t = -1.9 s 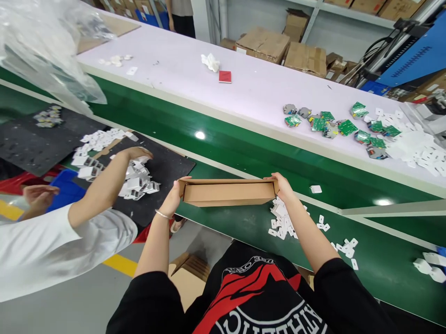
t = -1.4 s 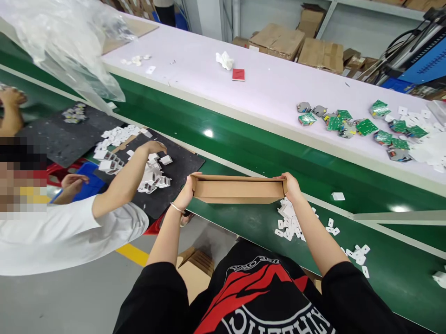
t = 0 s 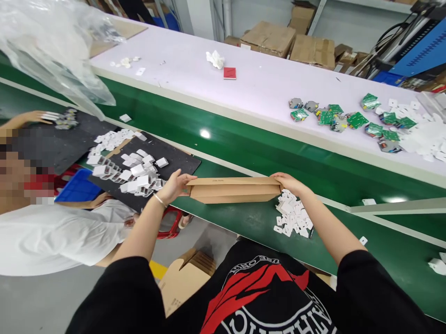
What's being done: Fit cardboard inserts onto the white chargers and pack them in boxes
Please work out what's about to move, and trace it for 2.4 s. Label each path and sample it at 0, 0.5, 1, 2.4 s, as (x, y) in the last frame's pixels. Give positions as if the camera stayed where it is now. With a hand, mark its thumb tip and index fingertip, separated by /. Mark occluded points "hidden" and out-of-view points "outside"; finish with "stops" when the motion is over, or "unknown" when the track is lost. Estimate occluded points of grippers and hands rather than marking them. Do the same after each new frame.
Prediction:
brown printed cardboard box: (234, 189) (236, 191) (235, 205) (236, 232)
left hand: (185, 168)/(197, 179) (201, 179)/(199, 184) (196, 199)/(199, 214) (203, 232)/(209, 237)
right hand: (272, 175)/(272, 178) (270, 175)/(275, 184) (275, 193)/(274, 200) (270, 220)/(266, 224)

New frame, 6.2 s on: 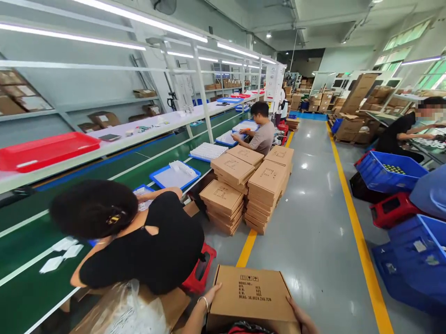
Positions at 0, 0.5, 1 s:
brown printed cardboard box: (252, 297) (232, 232) (221, 202)
right hand: (283, 288)/(284, 297) (258, 232)/(256, 239) (241, 207)/(240, 211)

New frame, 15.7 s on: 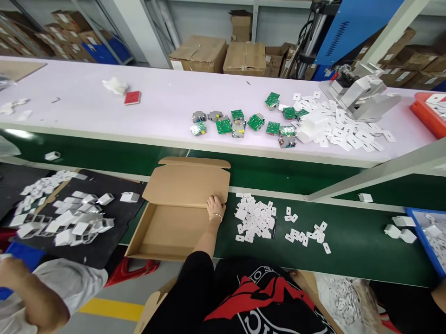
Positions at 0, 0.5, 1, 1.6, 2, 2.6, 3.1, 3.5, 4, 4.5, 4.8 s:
white charger: hidden hidden hidden hidden hidden hidden (255, 187) (255, 187) (274, 186) (357, 209) outside
small white slotted insert: hidden hidden hidden hidden hidden hidden hidden hidden (286, 243) (290, 235) (306, 229)
left hand: (220, 204)/(217, 199) (227, 228)/(226, 221) (241, 223)/(242, 209) (238, 220)/(238, 209) (241, 222)/(240, 210) (234, 215)/(232, 203) (235, 208)/(228, 200) (244, 195)/(244, 185) (263, 192)/(262, 185) (301, 218)/(296, 206) (316, 239)/(318, 229)

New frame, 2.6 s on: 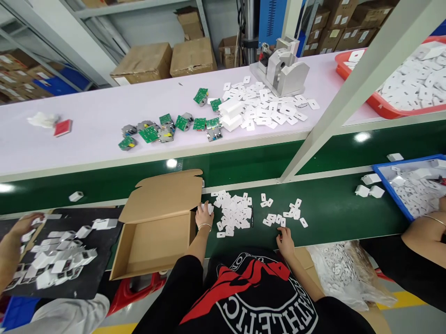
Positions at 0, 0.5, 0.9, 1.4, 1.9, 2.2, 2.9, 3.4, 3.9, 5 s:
white charger: hidden (218, 181) (218, 181) (236, 175) (242, 180) (233, 214) (275, 267) (248, 242) (250, 218) (239, 219)
small white slotted insert: hidden hidden hidden (266, 225) (263, 217) (261, 208) (254, 233) (245, 223) hidden hidden
left hand: (211, 212)/(207, 202) (208, 205)/(201, 199) (218, 191)/(217, 180) (235, 183)/(235, 177) (248, 199)/(236, 190) (247, 216)/(230, 207) (256, 232)/(255, 224) (243, 225)/(251, 220) (191, 205)/(183, 200) (188, 212)/(189, 199)
right hand: (280, 234)/(277, 229) (279, 231)/(278, 225) (270, 228)/(270, 221) (271, 228)/(267, 225) (266, 218)/(262, 218) (265, 210)/(261, 205) (262, 231)/(256, 228) (250, 221)/(247, 214) (262, 215)/(260, 215) (253, 214)/(256, 217)

